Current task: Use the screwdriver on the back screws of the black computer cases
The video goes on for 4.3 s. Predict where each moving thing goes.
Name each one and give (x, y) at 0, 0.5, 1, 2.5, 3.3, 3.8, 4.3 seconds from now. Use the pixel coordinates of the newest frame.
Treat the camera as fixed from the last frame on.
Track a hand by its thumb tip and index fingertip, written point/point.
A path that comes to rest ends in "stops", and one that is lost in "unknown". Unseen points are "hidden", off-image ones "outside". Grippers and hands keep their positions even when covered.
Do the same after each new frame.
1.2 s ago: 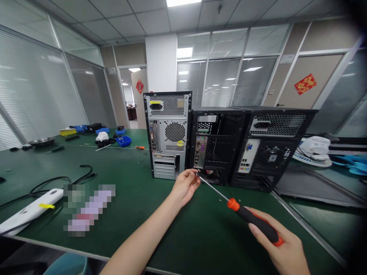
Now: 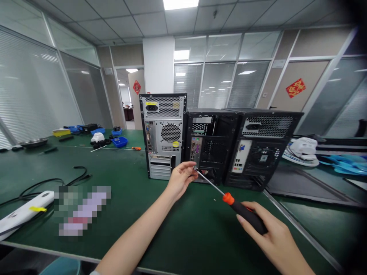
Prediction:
orange and black screwdriver: (234, 203) (268, 177) (279, 161) (266, 155) (262, 144) (262, 141) (261, 138)
left hand: (192, 168)/(194, 164) (205, 143)/(209, 142) (230, 132)/(227, 111) (233, 135)/(226, 111) unknown
right hand: (240, 216)/(240, 209) (274, 191)/(278, 185) (285, 173)/(289, 167) (271, 164)/(276, 159) (273, 153)/(282, 157) unknown

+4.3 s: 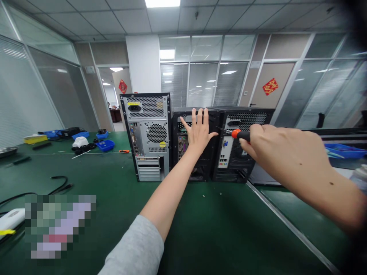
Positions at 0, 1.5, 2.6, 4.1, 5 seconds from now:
orange and black screwdriver: (239, 134) (239, 139) (241, 138) (241, 142) (244, 142)
right hand: (252, 140)/(257, 146) (252, 146)/(250, 141) (252, 146)/(256, 147) (247, 148)/(255, 156) (248, 146)/(255, 146)

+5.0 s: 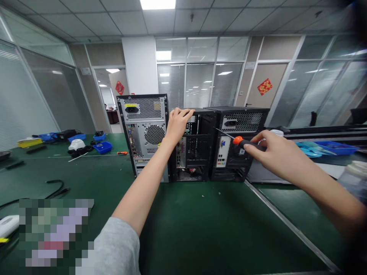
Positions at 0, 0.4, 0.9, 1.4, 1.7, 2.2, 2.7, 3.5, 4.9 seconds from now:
right hand: (245, 146)/(252, 146) (247, 158)/(253, 145) (250, 150)/(256, 147) (252, 145)/(256, 145) (248, 146)/(255, 147) (247, 145)/(250, 143) (250, 155)/(249, 144) (250, 150)/(256, 147) (248, 147)/(259, 155)

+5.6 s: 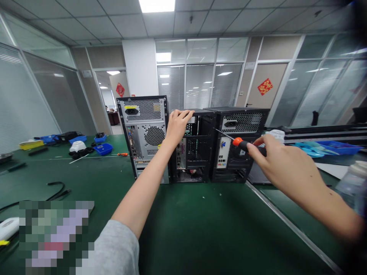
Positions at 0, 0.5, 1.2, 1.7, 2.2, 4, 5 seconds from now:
right hand: (249, 146)/(257, 149) (239, 159)/(252, 153) (249, 156)/(254, 154) (250, 153)/(255, 153) (248, 152)/(256, 154) (251, 148)/(255, 157) (248, 162)/(257, 156)

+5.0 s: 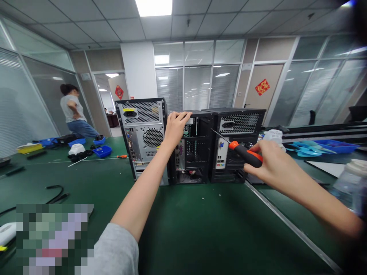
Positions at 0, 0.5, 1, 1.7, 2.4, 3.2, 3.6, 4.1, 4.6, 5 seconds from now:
right hand: (245, 163)/(254, 156) (247, 156)/(250, 150) (248, 153)/(253, 145) (247, 152)/(254, 149) (251, 158)/(256, 155) (246, 157)/(257, 157) (245, 156)/(257, 155) (242, 155)/(260, 156) (243, 153)/(261, 161) (243, 152)/(255, 162)

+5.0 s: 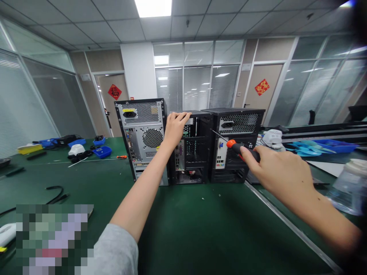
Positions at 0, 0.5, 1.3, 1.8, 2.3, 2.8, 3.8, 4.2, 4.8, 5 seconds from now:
right hand: (242, 152)/(254, 163) (231, 155)/(249, 150) (246, 155)/(253, 153) (245, 153)/(252, 143) (244, 153)/(256, 149) (263, 153)/(258, 156) (244, 154)/(259, 155) (241, 153)/(260, 155) (241, 152)/(263, 157) (240, 152)/(262, 159)

